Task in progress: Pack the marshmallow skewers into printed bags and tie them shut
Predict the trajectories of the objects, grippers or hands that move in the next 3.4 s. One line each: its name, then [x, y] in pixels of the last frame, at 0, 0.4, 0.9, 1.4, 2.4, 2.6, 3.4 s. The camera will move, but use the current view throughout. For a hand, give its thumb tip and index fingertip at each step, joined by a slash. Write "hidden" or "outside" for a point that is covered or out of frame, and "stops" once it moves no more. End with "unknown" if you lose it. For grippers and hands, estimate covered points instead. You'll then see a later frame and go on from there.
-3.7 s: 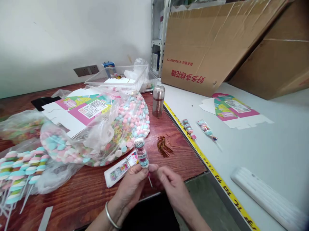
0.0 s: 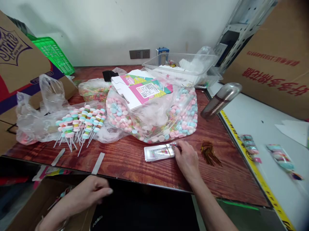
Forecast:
printed clear bag: hidden hidden hidden [167, 150] [161, 154] [160, 155] [99, 147]
left hand: [114, 192]/[107, 200] [165, 160]/[168, 147] [166, 162]/[167, 146] [167, 160]/[167, 146] [159, 146]/[157, 150] [153, 144]/[153, 146] [95, 143]/[97, 147]
right hand: [176, 146]/[176, 148] [177, 147]/[176, 142] [176, 147]/[173, 143] [176, 147]/[176, 149] [172, 156]/[173, 166] [178, 157]/[174, 160] [112, 143]/[112, 140]

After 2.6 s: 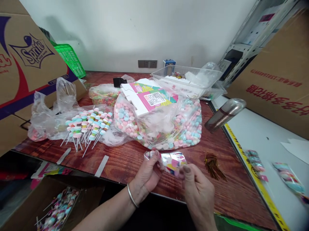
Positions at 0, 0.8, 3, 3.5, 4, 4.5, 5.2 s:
printed clear bag: [166, 163] [107, 150] [173, 158] [178, 164] [181, 165] [184, 168] [189, 172]
marshmallow skewer: hidden hidden hidden [186, 181] [185, 177] [186, 173] [190, 173]
left hand: [159, 152]/[159, 153] [103, 145]/[104, 149] [177, 148]/[175, 149] [181, 151]/[178, 153] [187, 152]/[183, 159] [193, 157]/[188, 159] [207, 173]/[201, 180]
right hand: [184, 166]/[179, 170] [120, 146]/[119, 144] unknown

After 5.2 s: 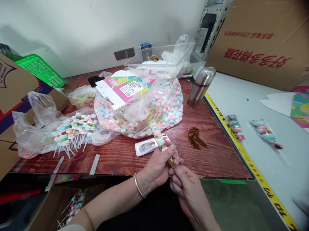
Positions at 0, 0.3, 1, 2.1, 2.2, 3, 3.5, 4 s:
printed clear bag: [164, 150] [164, 149] [167, 144] [174, 140] [173, 139] [174, 140] [167, 132] [179, 137]
marshmallow skewer: [165, 150] [165, 149] [168, 146] [173, 140] [172, 140] [174, 140] [167, 133] [177, 137]
left hand: [175, 146]/[173, 154] [175, 147]/[176, 150] [175, 152]/[181, 149] [163, 143]/[165, 143] [161, 142]/[165, 141] [161, 149]/[166, 145] [162, 141]/[164, 141] [161, 148]/[167, 140]
right hand: [174, 164]/[170, 174] [173, 166]/[169, 173] [176, 161]/[172, 155] [219, 132]/[218, 134] [221, 131]/[218, 133] [163, 150]/[164, 158] [163, 145]/[165, 142] [167, 147]/[168, 154]

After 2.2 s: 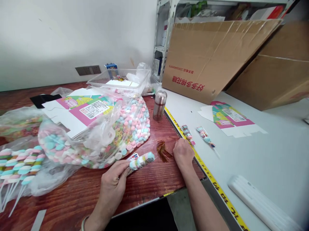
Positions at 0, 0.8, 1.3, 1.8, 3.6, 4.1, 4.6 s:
printed clear bag: [141, 161] [142, 162] [134, 155] [145, 158] outside hidden hidden
marshmallow skewer: [141, 162] [141, 163] [134, 157] [144, 159] outside hidden hidden
printed clear bag: hidden hidden hidden hidden [125, 168] [125, 168] [131, 163]
left hand: [129, 168]/[133, 166] [129, 178]/[135, 170] [129, 169]/[132, 167] [129, 176]/[135, 164] outside outside [127, 177]/[127, 159]
right hand: [179, 141]/[178, 143] [131, 179]/[133, 188] [131, 172]/[133, 166] [135, 173]/[137, 180] [130, 175]/[133, 171] [132, 160]/[139, 154] [132, 161]/[135, 163]

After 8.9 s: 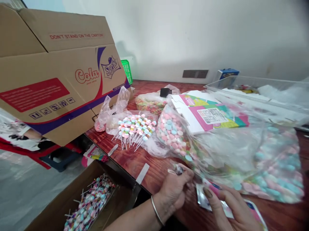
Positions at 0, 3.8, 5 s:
printed clear bag: [194, 179] [271, 209] [289, 230]
left hand: [190, 169]/[184, 171] [285, 202]/[275, 201] [297, 215]/[296, 225]
right hand: [202, 186]/[202, 185] outside outside

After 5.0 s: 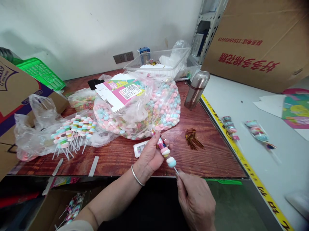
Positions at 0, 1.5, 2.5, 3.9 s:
printed clear bag: [159, 140] [167, 144] [154, 144] [150, 146]
marshmallow skewer: [166, 153] [172, 156] [159, 155] [153, 150]
left hand: [160, 130]/[161, 135] [171, 137]/[174, 146] [154, 134]/[157, 139] [152, 137]/[154, 138]
right hand: [178, 179]/[175, 175] [181, 169]/[176, 181] [166, 172]/[166, 180] [163, 165]/[162, 174]

